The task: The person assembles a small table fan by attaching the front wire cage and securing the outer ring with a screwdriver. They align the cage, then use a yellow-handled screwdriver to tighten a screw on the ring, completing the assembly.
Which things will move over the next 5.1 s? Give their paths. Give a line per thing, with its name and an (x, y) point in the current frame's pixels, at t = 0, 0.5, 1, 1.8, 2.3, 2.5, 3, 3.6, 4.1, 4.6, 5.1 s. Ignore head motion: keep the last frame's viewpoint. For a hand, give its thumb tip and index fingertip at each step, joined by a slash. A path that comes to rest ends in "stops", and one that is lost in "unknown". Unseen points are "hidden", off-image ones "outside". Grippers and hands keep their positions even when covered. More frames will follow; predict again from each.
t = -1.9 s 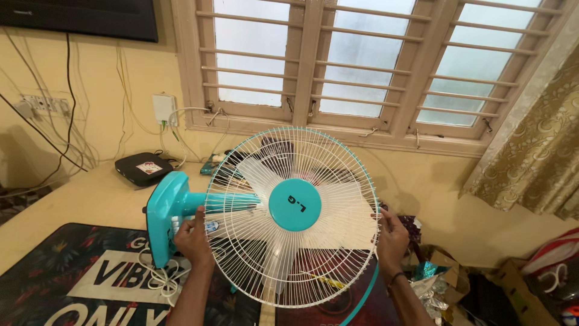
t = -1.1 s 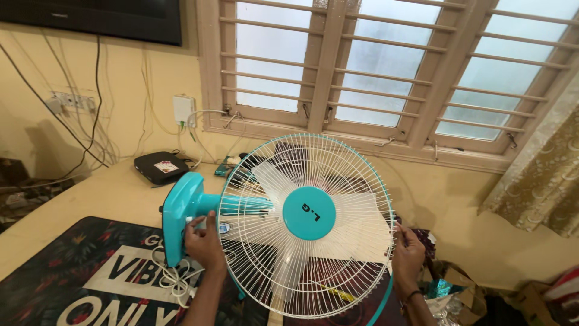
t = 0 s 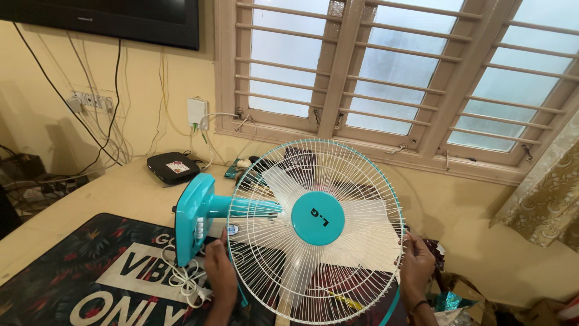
teal table fan with white wire cage: (300, 225) (302, 224) (299, 225) (302, 226) (301, 219) (301, 212) (302, 205) stops
teal plastic cage ring: (392, 308) (385, 309) (378, 309) (373, 313) (359, 312) (351, 309) (329, 304) (325, 300) (321, 294) (318, 290) (318, 283)
left hand: (215, 240)/(227, 236) (221, 242)/(232, 257) (221, 244)/(232, 260) (223, 241)/(233, 258) (225, 230)/(233, 250) (226, 223)/(233, 240) (232, 229)/(229, 225) (241, 248)/(247, 234) (267, 305)/(244, 233) (272, 288)/(244, 237) (264, 272)/(244, 237)
right hand: (407, 235)/(405, 231) (408, 241)/(404, 236) (409, 243)/(400, 243) (401, 272)/(400, 265) (391, 276)/(394, 267) (388, 271)/(392, 261) (391, 255)/(395, 246) (392, 247)/(396, 242) stops

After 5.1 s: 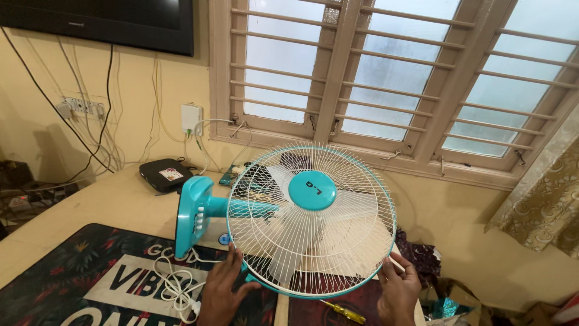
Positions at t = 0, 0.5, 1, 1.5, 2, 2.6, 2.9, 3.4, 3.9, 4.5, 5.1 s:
teal table fan with white wire cage: (299, 213) (299, 212) (297, 211) (297, 211) (301, 208) (298, 210) (298, 207) (298, 205) (299, 202) stops
teal plastic cage ring: (313, 296) (313, 293) (311, 292) (312, 289) (314, 285) (311, 287) (310, 280) (310, 269) (313, 257) (312, 250) (311, 250)
small metal screw: hidden hidden hidden hidden hidden (353, 283) (353, 283) (353, 283) (350, 287) (356, 279) (313, 285)
left hand: (257, 286)/(237, 250) (251, 274)/(239, 249) (243, 270)/(240, 254) (242, 267)/(231, 251) (249, 263)/(241, 261) (247, 264)/(238, 254) (248, 259)/(239, 251) (248, 249)/(248, 239) (248, 237)/(248, 228) (248, 231)/(248, 222) (249, 231)/(248, 222)
right hand: (388, 259)/(391, 255) (387, 260)/(391, 256) (385, 259)/(389, 256) (383, 259)/(387, 255) (389, 256)/(391, 253) (357, 300)/(359, 293) (365, 300)/(365, 292) (362, 292)/(363, 279) (355, 290)/(355, 284) (358, 280)/(360, 278) (318, 290)/(314, 282)

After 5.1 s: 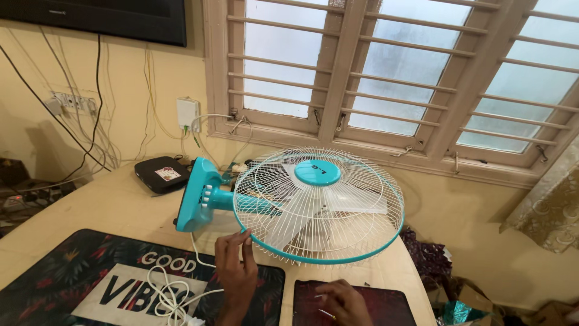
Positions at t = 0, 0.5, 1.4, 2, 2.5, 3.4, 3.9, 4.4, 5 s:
teal plastic cage ring: (318, 262) (321, 263) (319, 265) (318, 266) (327, 270) stops
small metal screw: (319, 295) (323, 293) (328, 289) (326, 288) (289, 281) (257, 254) stops
left hand: (249, 240)/(248, 230) (248, 240)/(248, 230) (246, 243)/(246, 232) (246, 243)/(242, 234) (250, 248)/(240, 237) (247, 253)/(246, 245) stops
right hand: (326, 301)/(321, 292) (321, 294)/(321, 288) (332, 292)/(332, 291) (333, 291)/(332, 285) (292, 287)/(295, 287) (261, 263)/(264, 261) (257, 259)/(260, 256) (257, 261)/(260, 259) (256, 273)/(261, 255)

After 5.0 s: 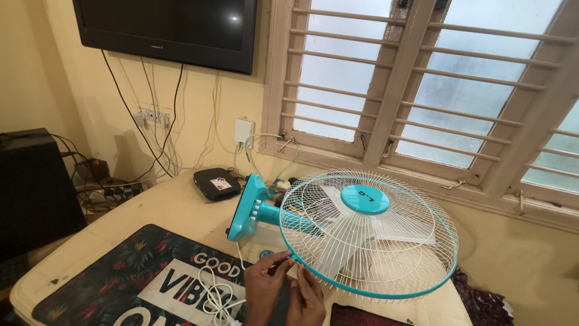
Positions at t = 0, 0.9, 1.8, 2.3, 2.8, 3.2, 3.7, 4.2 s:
teal plastic cage ring: (368, 294) (371, 298) (371, 298) (368, 289) (370, 296) (371, 300) (374, 298) (397, 302)
left hand: (290, 262)/(289, 252) (291, 264)/(291, 256) (295, 266)/(292, 258) (303, 270)/(301, 261) (306, 274)/(305, 264) (304, 278)/(302, 267) (318, 283)/(295, 257) (319, 286)/(314, 272)
right hand: (295, 282)/(301, 266) (299, 276)/(303, 268) (303, 275)/(305, 274) (315, 278)/(314, 273) (315, 282)/(315, 278) (316, 286)/(314, 281) (328, 292)/(329, 285) (334, 294)/(334, 288)

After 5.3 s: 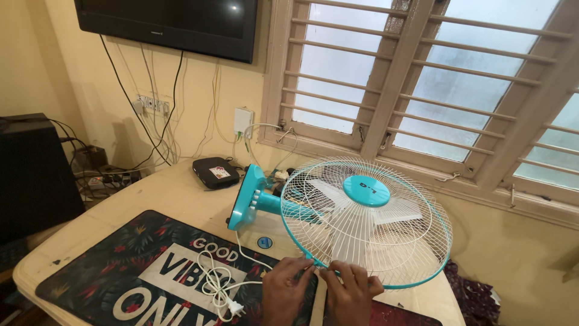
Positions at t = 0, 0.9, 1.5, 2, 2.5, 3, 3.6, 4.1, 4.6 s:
teal plastic cage ring: (389, 287) (388, 289) (385, 286) (362, 280) (360, 281) stops
yellow-handled screwdriver: hidden hidden hidden outside outside (335, 290) (327, 285) (323, 280) (319, 280)
left hand: (311, 269)/(310, 259) (308, 268)/(305, 253) (310, 271)/(311, 260) (310, 264)/(305, 262) (307, 264)/(303, 258) (303, 262)/(299, 255) (300, 261)/(297, 255) stops
right hand: (326, 279)/(323, 272) (328, 277)/(324, 267) (324, 278)/(325, 269) (367, 313)/(373, 307) outside (338, 300)/(342, 290) (329, 294)/(334, 283) (328, 291)/(332, 282) (327, 287)/(324, 292)

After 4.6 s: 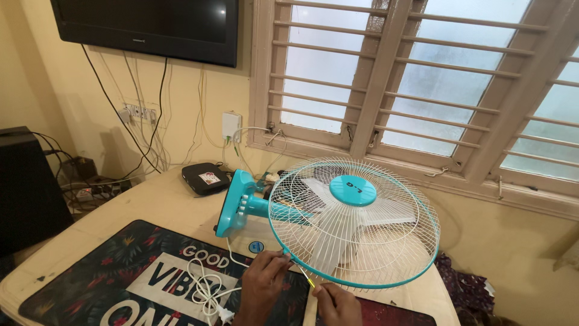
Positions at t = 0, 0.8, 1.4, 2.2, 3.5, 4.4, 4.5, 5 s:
left hand: (288, 264)/(287, 257) (287, 264)/(286, 257) (290, 267)/(289, 257) (292, 264)/(281, 245) (289, 262)/(286, 247) (282, 254)/(283, 250) (281, 253)/(279, 248) (282, 255)/(283, 256)
right hand: (320, 289)/(318, 293) (329, 287)/(322, 291) (317, 292)/(321, 280) (316, 290)/(320, 280) (309, 283)/(317, 283) (310, 281)/(302, 284) (311, 279)/(302, 282) (302, 294)/(306, 292)

